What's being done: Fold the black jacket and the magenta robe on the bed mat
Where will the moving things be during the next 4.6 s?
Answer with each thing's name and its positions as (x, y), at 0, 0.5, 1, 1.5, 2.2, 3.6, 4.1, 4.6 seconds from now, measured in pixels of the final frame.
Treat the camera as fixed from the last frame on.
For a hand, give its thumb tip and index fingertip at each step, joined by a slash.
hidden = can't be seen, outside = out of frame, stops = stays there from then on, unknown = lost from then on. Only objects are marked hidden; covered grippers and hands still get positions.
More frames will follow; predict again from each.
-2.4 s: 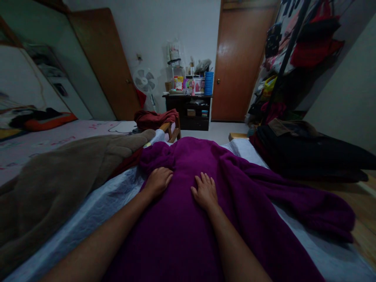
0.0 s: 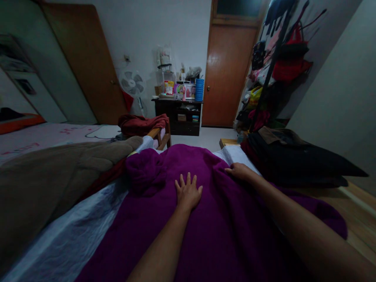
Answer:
magenta fleece robe: (192, 213) (192, 209) (192, 210) (193, 209) (193, 208) (191, 206) stops
right hand: (226, 171)/(230, 172) (225, 166)/(230, 167) (220, 167)/(222, 163) (233, 147)/(234, 146) (221, 151)/(223, 149) (208, 156)/(210, 156) (210, 158)/(211, 159) unknown

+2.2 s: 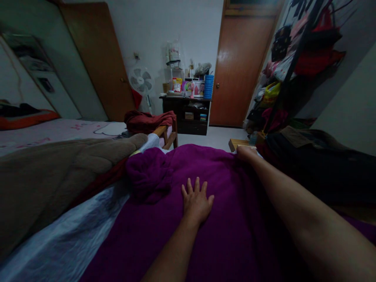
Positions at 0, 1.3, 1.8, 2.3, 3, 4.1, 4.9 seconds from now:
right hand: (235, 153)/(237, 152) (219, 159)/(220, 159) (220, 161)/(222, 162) unknown

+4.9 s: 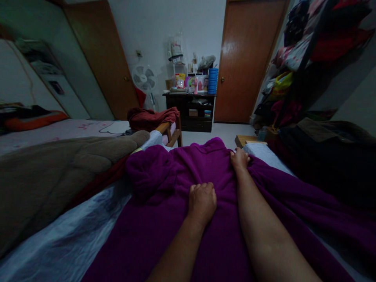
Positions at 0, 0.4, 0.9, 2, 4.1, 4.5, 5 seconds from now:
left hand: (213, 189)/(213, 191) (214, 192)/(215, 188) (216, 191)/(214, 184) (213, 193)/(211, 192) (191, 145)/(196, 144) (189, 151)/(188, 146) unknown
right hand: (233, 151)/(235, 149) (228, 156)/(226, 155) (235, 154)/(237, 153) (219, 159)/(226, 155) (209, 169)/(213, 161) (208, 168)/(210, 162) (206, 170)/(210, 163)

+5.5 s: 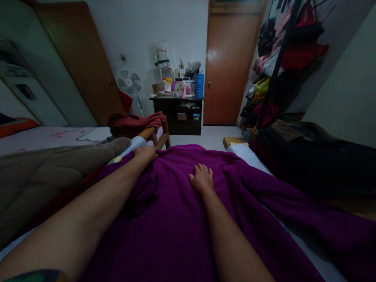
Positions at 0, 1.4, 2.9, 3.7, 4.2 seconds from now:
left hand: (158, 155)/(155, 152) (189, 162)/(184, 154) (180, 163)/(181, 158) (174, 151)/(175, 148) (184, 165)/(173, 147)
right hand: (190, 174)/(195, 166) (200, 159)/(202, 158) (209, 164)/(203, 153) (209, 152)/(207, 150) (206, 158)/(212, 148)

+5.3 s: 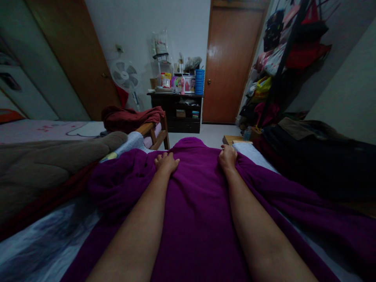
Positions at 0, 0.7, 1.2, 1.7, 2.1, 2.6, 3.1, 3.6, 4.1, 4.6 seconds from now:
left hand: (179, 159)/(174, 155) (180, 160)/(175, 156) (180, 160)/(175, 156) (188, 166)/(185, 159) (195, 184)/(194, 174) (192, 179)/(190, 178) (180, 158)/(182, 155) (166, 147)/(162, 149) (167, 152)/(164, 152) (179, 150)/(178, 148)
right hand: (224, 151)/(221, 148) (217, 151)/(218, 151) (220, 146)/(220, 147) (213, 155)/(216, 154) (209, 157)/(216, 153) (197, 174)/(197, 167) (193, 177)/(197, 167) unknown

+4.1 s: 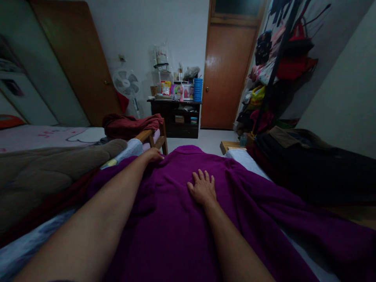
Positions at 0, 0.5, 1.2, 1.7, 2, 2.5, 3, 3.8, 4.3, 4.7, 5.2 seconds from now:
magenta fleece robe: (189, 217) (190, 217) (190, 222) (190, 222) (190, 231) (187, 256) (188, 276) outside outside outside outside
left hand: (165, 158)/(162, 158) (175, 156)/(175, 154) (187, 181)/(186, 172) (178, 238)/(178, 214) (128, 213)/(140, 190) (91, 178)/(94, 170) unknown
right hand: (188, 182)/(193, 173) (188, 183)/(193, 173) (192, 182)/(193, 173) (189, 190)/(192, 179) (174, 248)/(183, 216) outside outside outside outside unknown

